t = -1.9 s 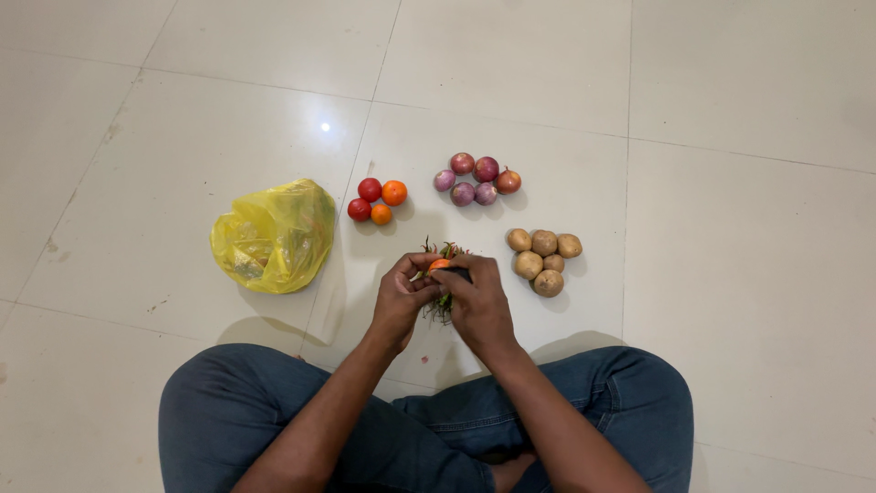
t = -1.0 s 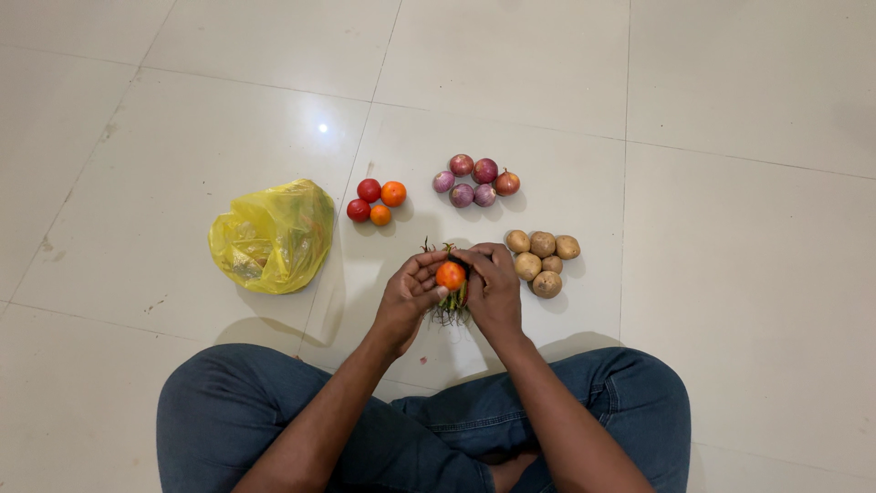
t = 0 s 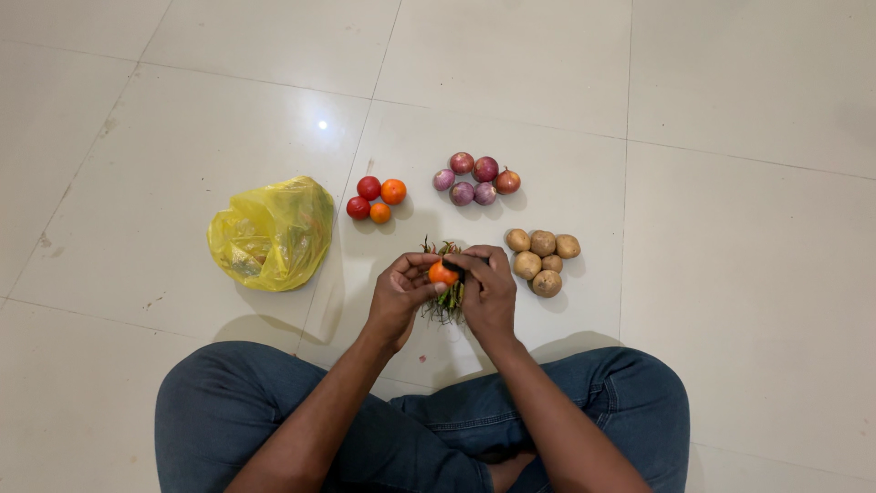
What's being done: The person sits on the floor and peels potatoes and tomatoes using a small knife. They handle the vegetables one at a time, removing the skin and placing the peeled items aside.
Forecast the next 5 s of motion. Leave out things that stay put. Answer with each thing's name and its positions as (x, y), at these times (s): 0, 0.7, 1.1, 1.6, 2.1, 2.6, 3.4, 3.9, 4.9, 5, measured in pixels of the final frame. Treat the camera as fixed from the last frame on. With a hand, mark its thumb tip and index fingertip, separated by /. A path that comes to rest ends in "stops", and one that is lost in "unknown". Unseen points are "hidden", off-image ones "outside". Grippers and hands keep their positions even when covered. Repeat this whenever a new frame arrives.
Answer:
small orange tomato: (443, 274) (446, 275) (437, 266) (437, 265) (438, 265) (444, 271) (441, 267) (431, 268) stops
left hand: (443, 287)/(437, 258) (445, 290)/(441, 259) (441, 288)/(433, 259) (434, 270)/(433, 253) (437, 276)/(433, 252) (438, 275)/(439, 254) (444, 290)/(441, 260) (442, 286)/(430, 254) (426, 264)/(425, 245) (432, 269)/(432, 249)
right hand: (471, 269)/(452, 255) (472, 268)/(454, 250) (460, 281)/(441, 264) (465, 277)/(447, 261) (470, 271)/(452, 253) (471, 266)/(456, 247) (460, 284)/(440, 269) (464, 273)/(450, 254) (464, 273)/(449, 258) (461, 277)/(443, 259)

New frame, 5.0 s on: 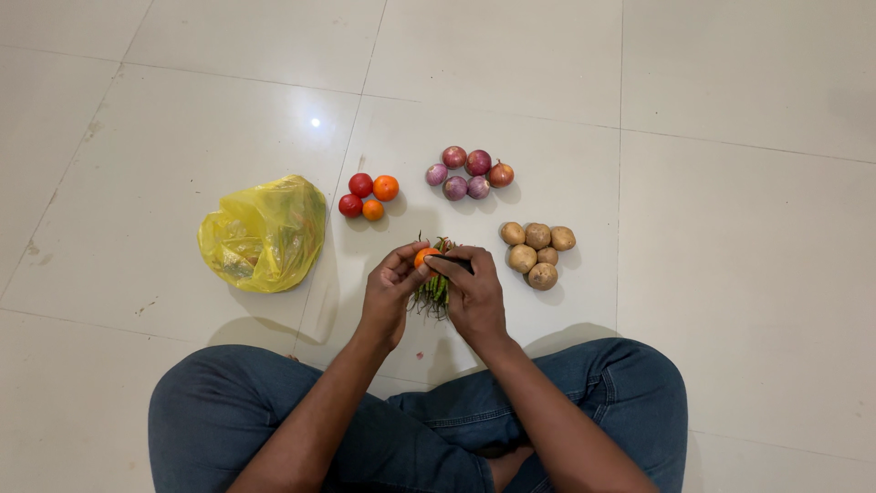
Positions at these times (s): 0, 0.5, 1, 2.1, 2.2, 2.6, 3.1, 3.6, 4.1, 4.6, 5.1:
small orange tomato: (426, 259) (433, 259) (448, 274) (375, 220) (373, 223) (362, 232) stops
small black cloth: (456, 264) (460, 265) (465, 258) (475, 266) (473, 267) (480, 272) (472, 276) (464, 274) stops
yellow plastic bag: (263, 236) (263, 236) (263, 236) (263, 236) (263, 236) (285, 244) (297, 236) (308, 228) (304, 233) (306, 222) (308, 227)
left hand: (425, 266)/(425, 245) (430, 268)/(425, 248) (441, 285)/(439, 257) (380, 225)/(358, 212) (381, 228)/(352, 215) (287, 209)/(283, 210) (359, 249)/(368, 221) (300, 255)/(306, 247) (310, 216)/(304, 175) (292, 227)/(295, 226) (310, 259)/(302, 243)
right hand: (454, 273)/(435, 255) (455, 274)/(439, 250) (460, 274)/(443, 256) (471, 259)/(453, 248) (472, 260)/(453, 249) (473, 267)/(456, 256) (468, 273)/(451, 262) stops

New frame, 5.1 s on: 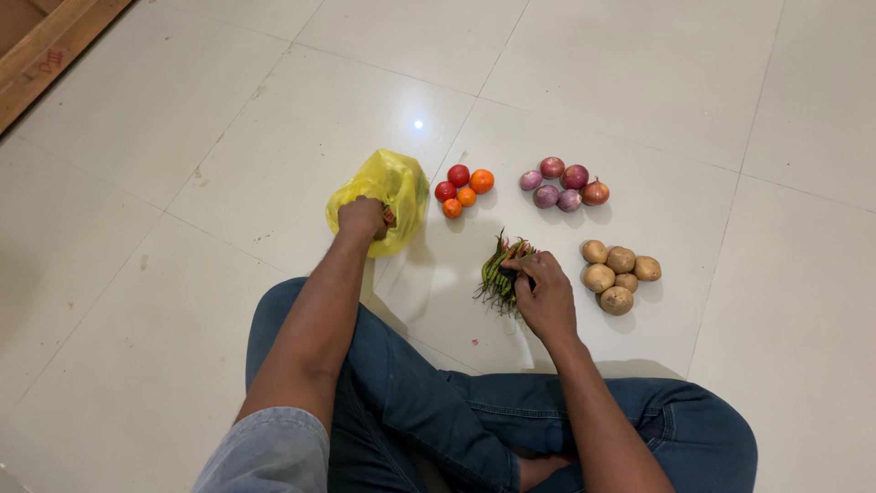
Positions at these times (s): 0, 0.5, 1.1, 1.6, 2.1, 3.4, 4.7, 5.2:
small black cloth: (519, 277) (516, 276) (542, 266) (518, 255) (518, 262) (503, 265) stops
yellow plastic bag: (382, 203) (374, 205) (356, 201) stops
small brown potato: hidden hidden (381, 186) (496, 254) (500, 260) (474, 260) (495, 255) (491, 250)
left hand: (375, 234)/(372, 218) (388, 237)/(386, 224) (384, 192)/(385, 165) (492, 271)/(498, 237) (495, 276)/(500, 245) (499, 264)/(494, 260) (493, 266)/(497, 243) (487, 257)/(486, 244)
right hand: (522, 276)/(505, 262) (519, 278)/(503, 262) (548, 256)/(538, 241) (522, 252)/(517, 231) (523, 260)/(513, 242) (520, 256)/(509, 248) (516, 275)/(503, 254) (509, 278)/(496, 255)

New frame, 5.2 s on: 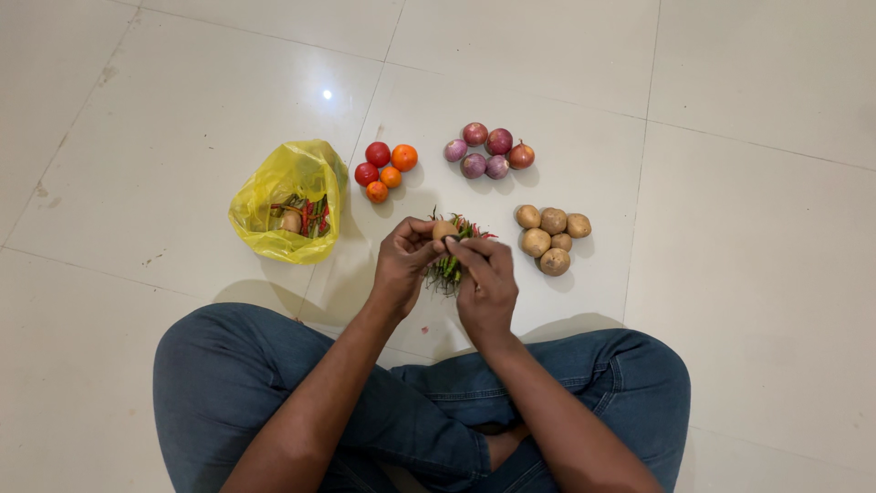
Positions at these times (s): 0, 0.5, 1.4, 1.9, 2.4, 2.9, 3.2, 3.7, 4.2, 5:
small brown potato: (445, 233) (445, 234) (452, 248) (445, 234) (451, 236) (451, 238) (455, 244) (454, 247) (455, 248) (452, 236)
left hand: (442, 241)/(438, 227) (440, 246)/(439, 226) (452, 269)/(453, 229) (446, 256)/(441, 225) (451, 256)/(451, 222) (449, 257)/(449, 228) (453, 259)/(453, 231) (454, 256)/(451, 228) (454, 261)/(455, 233) (448, 246)/(454, 219)
right hand: (469, 261)/(452, 240) (469, 259)/(452, 238) (479, 249)/(464, 228) (467, 258)/(449, 241) (472, 251)/(455, 232) (465, 255)/(450, 237) (482, 238)/(467, 222) (475, 242)/(459, 228) stops

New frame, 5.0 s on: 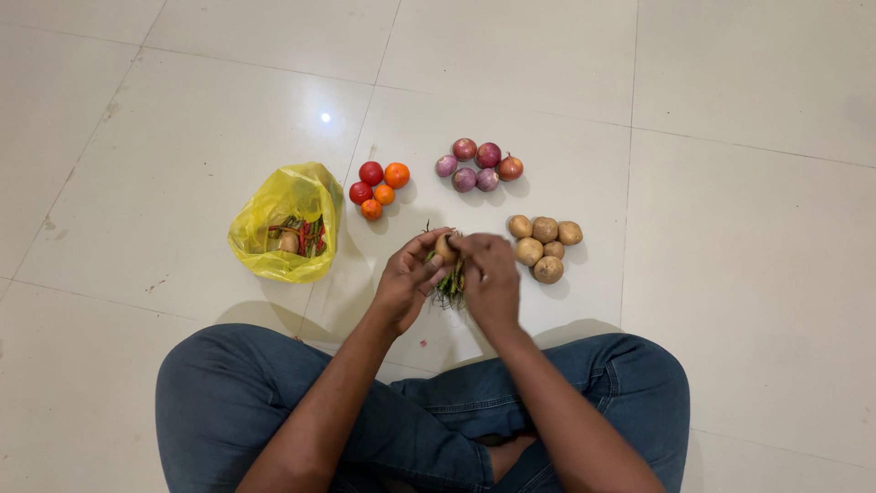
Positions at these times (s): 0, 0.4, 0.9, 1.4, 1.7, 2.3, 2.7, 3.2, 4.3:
left hand: (442, 260)/(447, 232) (440, 264)/(446, 236) (431, 252)/(446, 237) (434, 249)/(445, 233) (428, 247)/(428, 226) (429, 246)/(424, 249) (447, 269)/(438, 244) (446, 269)/(445, 237) (454, 269)/(444, 237)

